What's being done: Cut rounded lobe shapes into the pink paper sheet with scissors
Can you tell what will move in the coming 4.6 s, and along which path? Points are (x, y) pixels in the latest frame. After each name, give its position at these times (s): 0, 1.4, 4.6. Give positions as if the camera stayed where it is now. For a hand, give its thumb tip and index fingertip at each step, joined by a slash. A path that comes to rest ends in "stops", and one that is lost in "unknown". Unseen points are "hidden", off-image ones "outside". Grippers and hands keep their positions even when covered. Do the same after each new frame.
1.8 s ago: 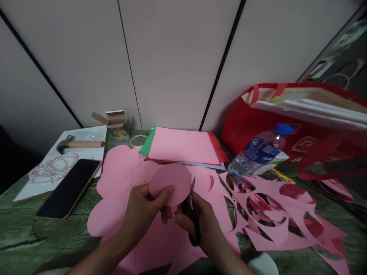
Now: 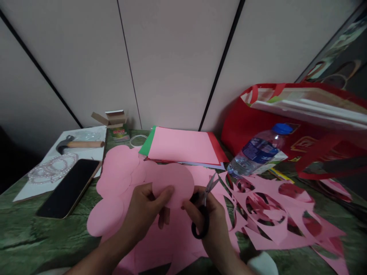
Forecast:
black-handled scissors: (203, 205) (190, 213) (317, 202)
pink paper circle: (173, 185) (167, 189) hidden
left hand: (174, 187)/(170, 210) (178, 190)/(173, 215) (153, 220)/(159, 178)
right hand: (185, 199)/(190, 201) (169, 222)/(178, 211) (281, 168)/(279, 159)

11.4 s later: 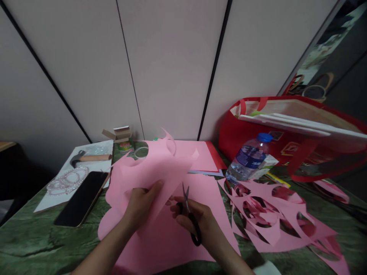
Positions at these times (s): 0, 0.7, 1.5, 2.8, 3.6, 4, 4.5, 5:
pink paper sheet with curved cut edges: (158, 176) (164, 176) (164, 188) hidden (166, 193) stops
left hand: (163, 181)/(168, 194) (168, 186)/(157, 208) (173, 199)/(162, 215) unknown
right hand: (177, 216)/(174, 200) (174, 212)/(179, 210) (178, 217)/(185, 209) (177, 225)/(178, 207) (186, 220)/(179, 198) (186, 218)/(178, 196) (189, 216)/(178, 197) (183, 219)/(179, 206)

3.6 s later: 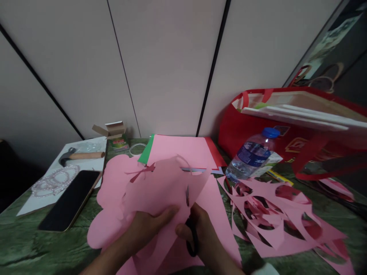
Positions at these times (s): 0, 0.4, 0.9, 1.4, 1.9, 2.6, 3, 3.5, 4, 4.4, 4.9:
left hand: (172, 207)/(168, 225) (173, 207)/(168, 224) (172, 207)/(167, 223) (173, 208)/(168, 225) (172, 208)/(167, 223) (171, 208)/(161, 223) (170, 208)/(158, 223) (171, 208)/(158, 224) (172, 211)/(155, 227) (172, 210)/(155, 225) (172, 212)/(155, 229)
right hand: (180, 232)/(174, 202) (180, 230)/(172, 200) (184, 228)/(172, 202) (178, 229)/(174, 211) (174, 228)/(174, 213) (176, 232)/(171, 209) (177, 225)/(171, 207) (177, 226)/(170, 211) (171, 229)/(180, 231) (172, 228)/(181, 232) (174, 225)/(173, 228)

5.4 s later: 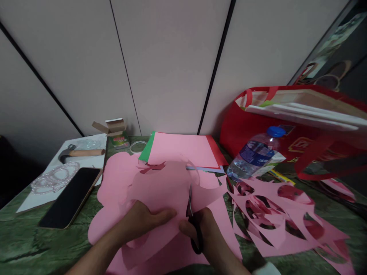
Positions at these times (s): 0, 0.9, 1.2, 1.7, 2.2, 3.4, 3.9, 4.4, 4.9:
black-handled scissors: (192, 218) (192, 219) (192, 218) (200, 207) (205, 210) (195, 211) (190, 218) (191, 217) (198, 210)
pink paper sheet with curved cut edges: (163, 196) (164, 197) (164, 196) (176, 190) (183, 184) (162, 192) (156, 192) (157, 188) (161, 191)
left hand: (174, 209)/(157, 224) (173, 211)/(155, 223) (169, 208)/(158, 215) (160, 185)/(153, 200) (190, 231)/(191, 228) (163, 195)/(167, 199) (161, 195)/(163, 203) (159, 190)/(161, 191) (165, 196)/(164, 194)
right hand: (176, 225)/(181, 229) (177, 224)/(174, 220) (176, 227)/(178, 219) (189, 206)/(192, 223) (191, 209)/(195, 227) (185, 214)/(180, 208) (182, 223)/(176, 211) (180, 222)/(179, 202) (187, 211)/(185, 203)

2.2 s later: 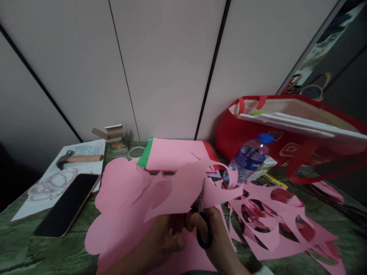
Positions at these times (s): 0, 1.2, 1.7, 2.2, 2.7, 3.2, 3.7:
black-handled scissors: (201, 214) (192, 215) (187, 223) (188, 221) (195, 214) (197, 215) (197, 216)
pink paper sheet with curved cut edges: (181, 189) (161, 197) (154, 198) (155, 193) (160, 196) (161, 203) (163, 199)
left hand: (188, 236)/(189, 232) (161, 200)/(165, 204) (159, 200)/(161, 208) (158, 195)/(159, 197) (163, 201)/(162, 199) (164, 211)/(165, 216) (165, 207)/(167, 215)
right hand: (188, 213)/(193, 231) (183, 218)/(178, 213) (180, 227)/(174, 216) (178, 226)/(177, 207) (185, 215)/(183, 208) (188, 214)/(185, 208) (188, 215)/(186, 212)

